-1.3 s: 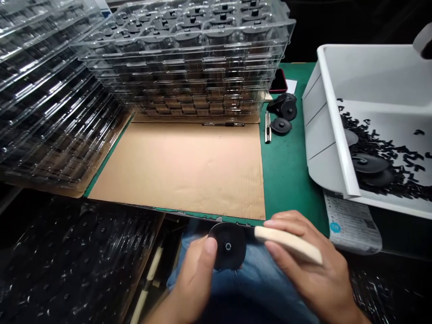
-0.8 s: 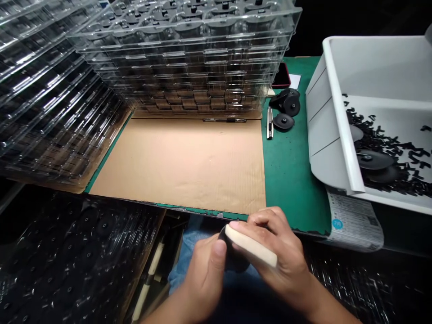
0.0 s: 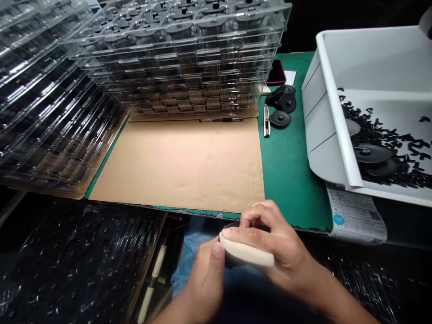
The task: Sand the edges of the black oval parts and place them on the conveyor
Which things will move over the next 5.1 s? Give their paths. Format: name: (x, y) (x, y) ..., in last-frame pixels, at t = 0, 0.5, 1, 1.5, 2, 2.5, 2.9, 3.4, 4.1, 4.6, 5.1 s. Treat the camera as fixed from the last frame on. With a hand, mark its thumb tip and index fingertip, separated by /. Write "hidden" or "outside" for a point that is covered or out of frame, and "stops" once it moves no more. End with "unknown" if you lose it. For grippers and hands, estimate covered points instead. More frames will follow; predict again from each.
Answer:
cream sanding pad: (247, 251) (240, 256) (238, 261) (242, 263) (285, 243) (260, 226) (257, 233) (250, 270) (261, 246) (251, 249) (280, 235)
black oval part: (233, 245) (226, 229) (221, 230) (224, 233) (227, 235) (234, 238) (225, 242) (232, 242) (230, 255) (235, 256) (230, 250)
left hand: (218, 238)/(247, 245) (218, 253)/(220, 208) (215, 251)/(217, 208) (210, 252)/(220, 210) (207, 226)/(235, 216) (198, 230)/(230, 213) (215, 276)/(222, 212) (218, 268)/(224, 215) (212, 248)/(238, 229) (220, 253)/(238, 229) (211, 240)/(242, 225)
right hand: (243, 242)/(224, 231) (230, 257)/(222, 242) (233, 261)/(221, 244) (235, 263)/(220, 247) (272, 242)/(263, 224) (249, 234)/(238, 221) (245, 244)/(236, 226) (242, 270)/(231, 252) (257, 244)/(246, 228) (254, 243)/(235, 232) (266, 239)/(262, 218)

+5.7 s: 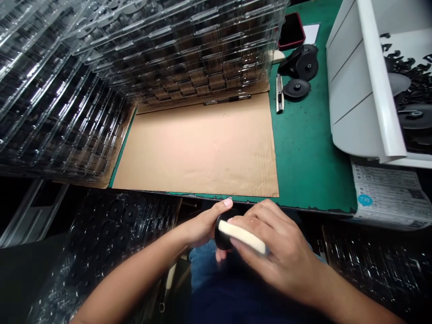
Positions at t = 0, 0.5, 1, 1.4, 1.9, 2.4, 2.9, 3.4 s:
cream sanding pad: (242, 237) (244, 259) (289, 229) (259, 248) (263, 239) (284, 243) (287, 249) (293, 254)
black oval part: (228, 231) (227, 230) (226, 226) (236, 212) (223, 223) (230, 238) (236, 242) (244, 242)
left hand: (226, 197)/(231, 244) (224, 199)/(243, 234) (218, 197)/(251, 227) (231, 227)/(231, 191) (201, 218)/(229, 201) (203, 226)/(236, 212) (212, 225)/(237, 206) (231, 212)/(252, 211)
right hand: (236, 240)/(227, 228) (247, 253)/(228, 244) (274, 226)/(263, 219) (238, 252)/(239, 193) (258, 248)/(226, 237) (258, 243)/(253, 239) (267, 237)/(252, 235) (264, 244)/(256, 247)

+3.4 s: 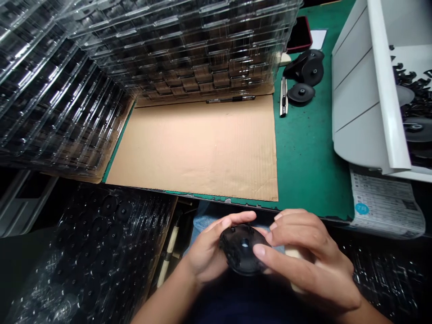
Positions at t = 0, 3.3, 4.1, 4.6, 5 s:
cream sanding pad: (295, 263) (303, 252) (269, 228) (262, 220) (261, 245)
black oval part: (419, 129) (256, 225) (245, 231) (243, 226) (236, 211)
left hand: (232, 216)/(253, 216) (249, 221)/(248, 205) (238, 232)/(258, 241) (237, 224)/(256, 235) (221, 211)/(225, 240)
right hand: (265, 251)/(258, 254) (291, 318)/(257, 218) (259, 228)/(255, 205) (262, 222)/(254, 205) (255, 242)/(252, 225)

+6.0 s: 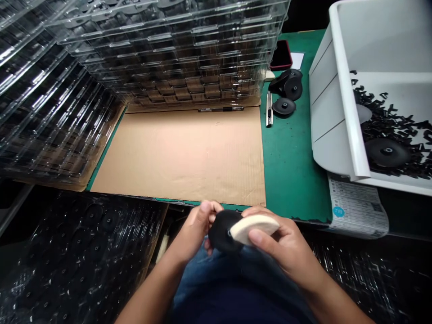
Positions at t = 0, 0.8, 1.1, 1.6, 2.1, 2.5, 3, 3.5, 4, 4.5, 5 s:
cream sanding pad: (254, 227) (247, 234) (249, 224) (239, 225) (238, 224) (259, 222) (244, 238) (246, 250) (237, 240) (234, 271) (268, 241)
black oval part: (227, 231) (221, 223) (223, 232) (231, 238) (229, 233) (233, 226) (229, 220) (224, 219) (217, 242) stops
left hand: (209, 202)/(225, 225) (211, 210)/(233, 233) (209, 208)/(230, 242) (217, 213)/(238, 255) (215, 212)/(237, 253) (219, 216)/(236, 206) (220, 225)/(228, 198) (212, 214)/(225, 200) (220, 212)/(226, 257) (218, 211)/(231, 239) (215, 208)/(239, 243)
right hand: (249, 233)/(243, 226) (242, 234)/(235, 219) (244, 224)/(237, 211) (237, 228)/(232, 211) (240, 225)/(229, 211) (249, 224)/(245, 207) (235, 238)/(228, 223) (247, 247)/(233, 235) (229, 246)/(224, 234) (237, 265)/(219, 257) (259, 241)/(249, 226)

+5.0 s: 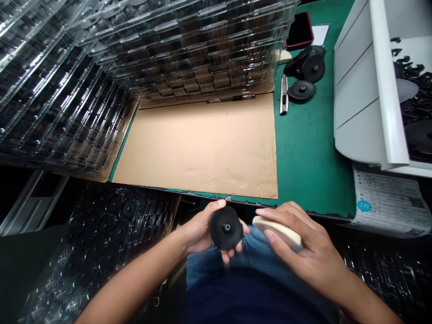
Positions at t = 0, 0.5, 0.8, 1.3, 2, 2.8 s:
cream sanding pad: (278, 231) (261, 247) (251, 256) (282, 237) (284, 242) (295, 242)
black oval part: (226, 228) (240, 214) (235, 212) (233, 232) (235, 235) (247, 234)
left hand: (223, 198)/(247, 233) (240, 227)/(236, 190) (226, 222)/(232, 190) (210, 219)/(242, 202) (209, 222)/(243, 209) (229, 208)/(254, 210)
right hand: (269, 231)/(258, 216) (239, 253)/(243, 193) (237, 260)/(223, 215) (271, 232)/(255, 211) (253, 238)/(253, 240) (266, 245)/(261, 241)

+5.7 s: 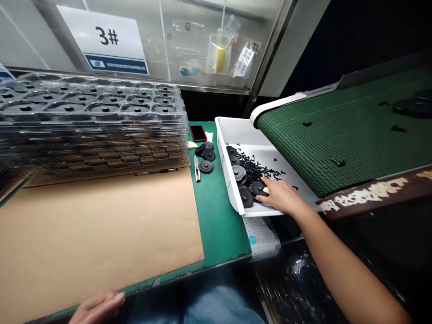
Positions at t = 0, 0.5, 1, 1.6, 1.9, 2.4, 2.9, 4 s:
cream sanding pad: (266, 191) (217, 296) (209, 299) (199, 283) (183, 299) (182, 292) (191, 296) (190, 289)
black oval part: (259, 188) (186, 288) (172, 301) (163, 306) (168, 316) (166, 308) (157, 297) outside
right hand: (256, 189)/(260, 181) (199, 299)/(194, 250) (186, 320)/(178, 269) (194, 294)/(185, 272) (184, 301)/(169, 280) (183, 295)/(167, 279) (184, 301)/(172, 283) (181, 308)/(173, 300)

